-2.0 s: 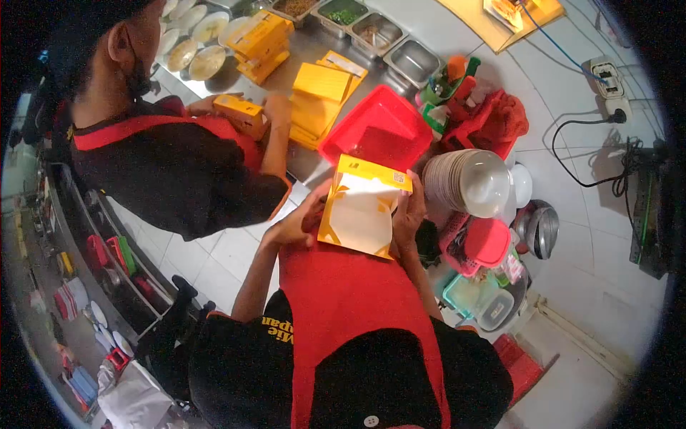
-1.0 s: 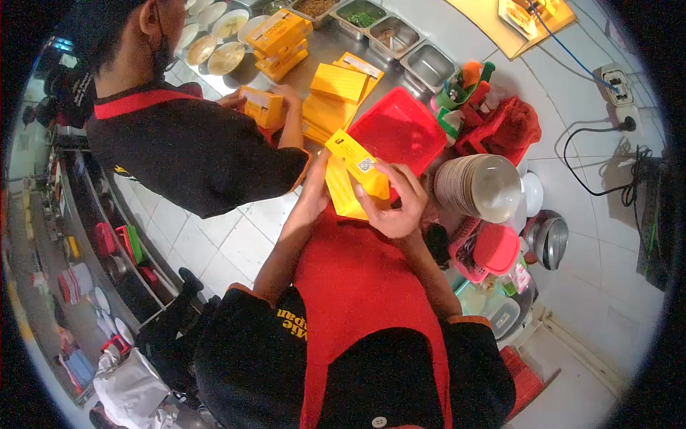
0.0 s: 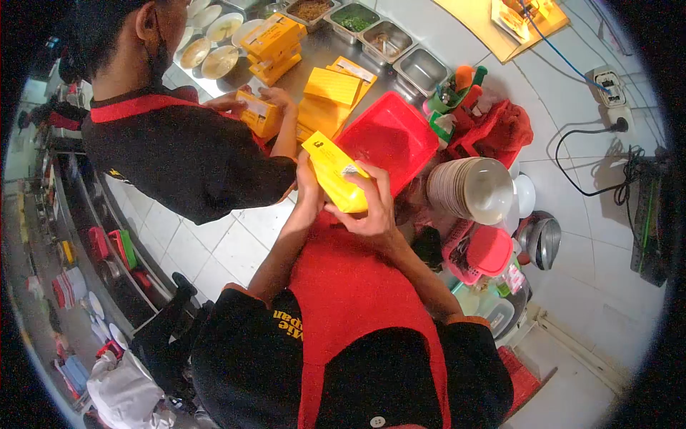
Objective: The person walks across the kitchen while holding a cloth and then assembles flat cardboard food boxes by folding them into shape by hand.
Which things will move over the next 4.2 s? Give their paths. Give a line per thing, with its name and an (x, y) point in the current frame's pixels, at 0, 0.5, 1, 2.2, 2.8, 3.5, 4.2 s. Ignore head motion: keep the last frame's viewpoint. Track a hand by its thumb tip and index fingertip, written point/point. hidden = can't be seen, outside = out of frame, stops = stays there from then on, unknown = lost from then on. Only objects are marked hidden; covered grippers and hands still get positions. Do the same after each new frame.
yellow cardboard food box: (337, 172) (358, 179) (355, 178) (321, 47) stops
yellow cardboard food box: (324, 112) (324, 112) (324, 112) (360, 104) (370, 164) (364, 109) (387, 118)
red plastic basket tray: (388, 139) (388, 139) (388, 139) (395, 139) (295, 170) stops
left hand: (304, 148)/(325, 144) (315, 138)/(341, 147) (311, 142)/(327, 148) (338, 129)/(339, 123) (339, 132)/(325, 111) (342, 139)/(343, 124) (362, 168)/(366, 141)
right hand: (334, 207)/(351, 172) (377, 183)/(396, 149) (381, 162)/(384, 162) (380, 175)/(386, 158) (422, 162)/(420, 156) (452, 154)/(458, 141) (400, 182)/(395, 165)

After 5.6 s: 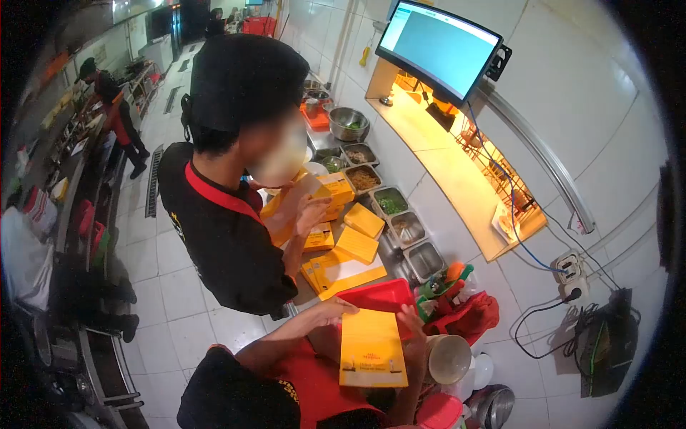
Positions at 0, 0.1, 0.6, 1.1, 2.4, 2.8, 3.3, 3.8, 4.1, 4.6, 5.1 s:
yellow cardboard food box: (372, 347) (381, 347) (384, 323) (385, 326) (382, 337) (373, 347) (372, 359) (356, 358) (358, 350) (362, 350) (374, 354)
left hand: (357, 308)/(361, 312) (359, 309)/(363, 316) (369, 321)/(380, 305) (368, 324)/(376, 313) (367, 326)/(374, 323) (357, 326)/(369, 327) (361, 332)/(379, 338) (359, 331)/(375, 336) (370, 322)/(371, 325) (370, 324)/(370, 326) (367, 329)/(382, 327)
right hand: (391, 333)/(400, 317) (390, 338)/(394, 324) (399, 333)/(397, 323) (399, 334)/(395, 327) (397, 340)/(394, 336) (393, 348)/(388, 335) (394, 341)/(387, 343) (370, 361)/(366, 353) (374, 351)/(375, 346) (390, 342)/(388, 345) (392, 337)/(385, 346)

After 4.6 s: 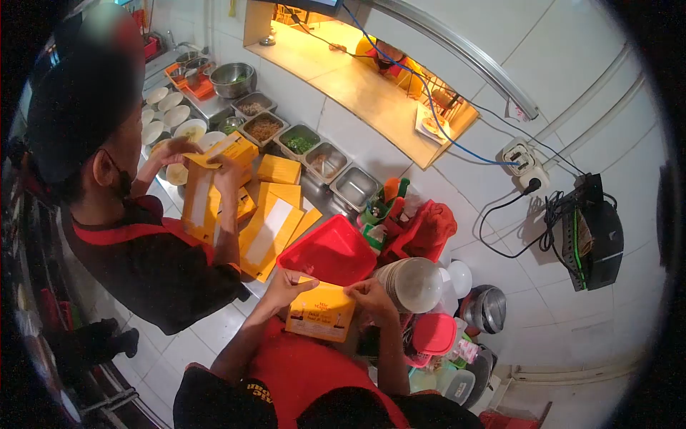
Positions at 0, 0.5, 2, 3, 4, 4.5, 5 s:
yellow cardboard food box: (322, 311) (334, 312) (324, 316) (326, 302) (319, 306) (319, 282) (316, 276)
left hand: (316, 282)/(318, 282) (313, 291)/(326, 284) (313, 283)/(321, 279) (318, 279)/(302, 241) (293, 269)/(297, 255) (279, 294)/(289, 257) (299, 285)/(287, 259)
right hand: (346, 291)/(346, 295) (347, 285)/(344, 296) (339, 291)/(338, 292) (336, 281)/(342, 264) (354, 283)/(350, 271) (369, 261)/(365, 256) (350, 258)/(356, 246)

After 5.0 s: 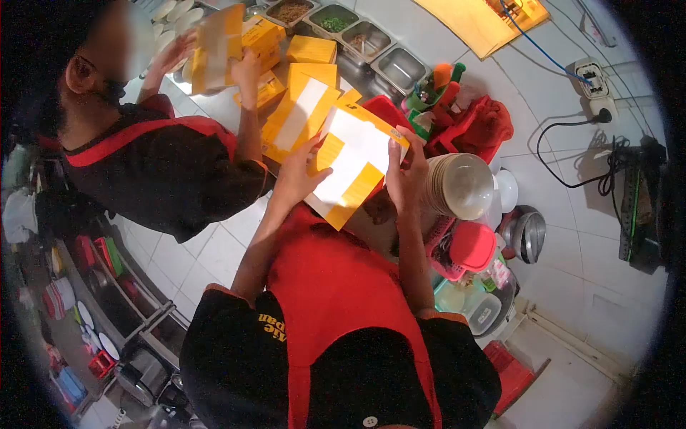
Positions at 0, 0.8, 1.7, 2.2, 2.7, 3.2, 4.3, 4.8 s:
yellow cardboard food box: (352, 161) (349, 151) (344, 199) (366, 154) (364, 149) (367, 148) (357, 177) (357, 193)
left hand: (332, 172)/(318, 142) (322, 151)/(315, 146) (322, 250)/(315, 235) (324, 193)/(324, 184) (321, 171)/(323, 167) (346, 186)/(350, 166) (329, 172)/(338, 157) (335, 193)/(341, 184)
right hand: (394, 141)/(402, 128) (370, 168)/(373, 158) (363, 248)/(375, 247) (375, 212)/(376, 215) (372, 191)/(379, 192) (391, 160)/(399, 146) (376, 185)/(372, 184) (382, 200)/(377, 196)

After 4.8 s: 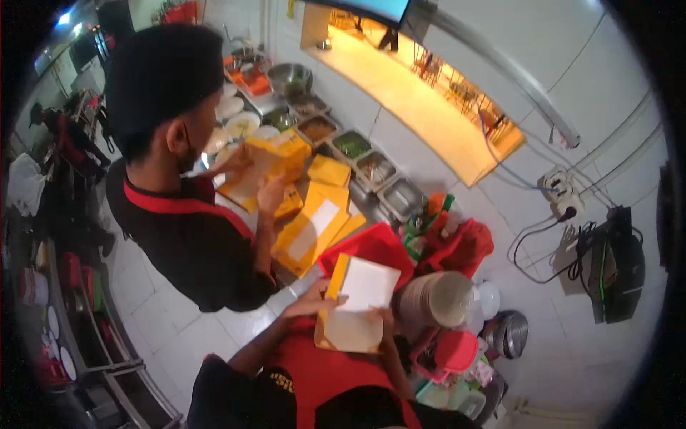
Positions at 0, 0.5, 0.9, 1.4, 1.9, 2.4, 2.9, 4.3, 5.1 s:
yellow cardboard food box: (357, 304) (366, 305) (364, 310) (357, 319) (362, 310) (347, 300) (347, 287) (344, 301) (334, 206)
red plastic basket tray: (370, 251) (370, 251) (370, 251) (370, 251) (370, 251) (370, 251) (370, 251) (370, 251) (355, 267)
left hand: (341, 301)/(346, 295) (344, 294)/(335, 288) (337, 301)/(339, 285) (320, 333)/(335, 293) (337, 311)/(341, 283) (325, 282)/(334, 281) (323, 267)/(333, 268) (315, 257)/(327, 269) (300, 244)/(281, 230)
right hand: (376, 311)/(372, 308) (392, 287)/(395, 275) (384, 310)/(387, 301) (363, 340)/(369, 320) (377, 322)/(379, 313) (353, 329)/(365, 317) (337, 316)/(365, 279) (359, 299)/(365, 288) (346, 294)/(342, 291)

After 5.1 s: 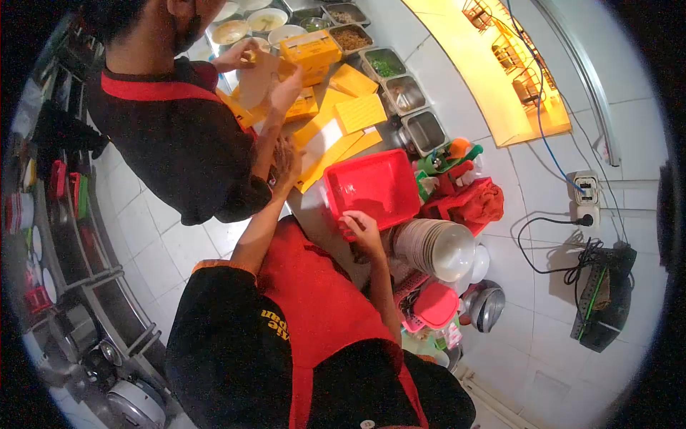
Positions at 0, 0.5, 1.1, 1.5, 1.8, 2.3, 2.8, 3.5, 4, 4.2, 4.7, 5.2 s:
yellow cardboard food box: (318, 143) (333, 134) (396, 161) (397, 186) (371, 238) (359, 245) (358, 238) (389, 205) (388, 209) (386, 210) (369, 235) (368, 238)
red plastic basket tray: (371, 191) (375, 192) (399, 183) stops
left hand: (306, 152)/(289, 134) (322, 135)/(311, 125) (366, 188)/(371, 165) (367, 203)/(376, 180) (362, 201)/(367, 202) (351, 201)/(371, 208) (371, 197)/(370, 202) (360, 174)/(370, 180) (368, 209)/(380, 179) (365, 209)/(378, 186) (351, 209)/(354, 216) (366, 207)/(369, 209)
right hand: (348, 217)/(344, 213) (361, 220)/(358, 216) (400, 202)/(402, 189) (401, 210)/(401, 197) (400, 218)/(394, 213) (390, 217)/(385, 211) (385, 214)/(378, 216) (397, 221)/(395, 213) (401, 218)/(404, 201) (399, 223)/(400, 208) (415, 227)/(402, 220) (393, 228)/(385, 229)

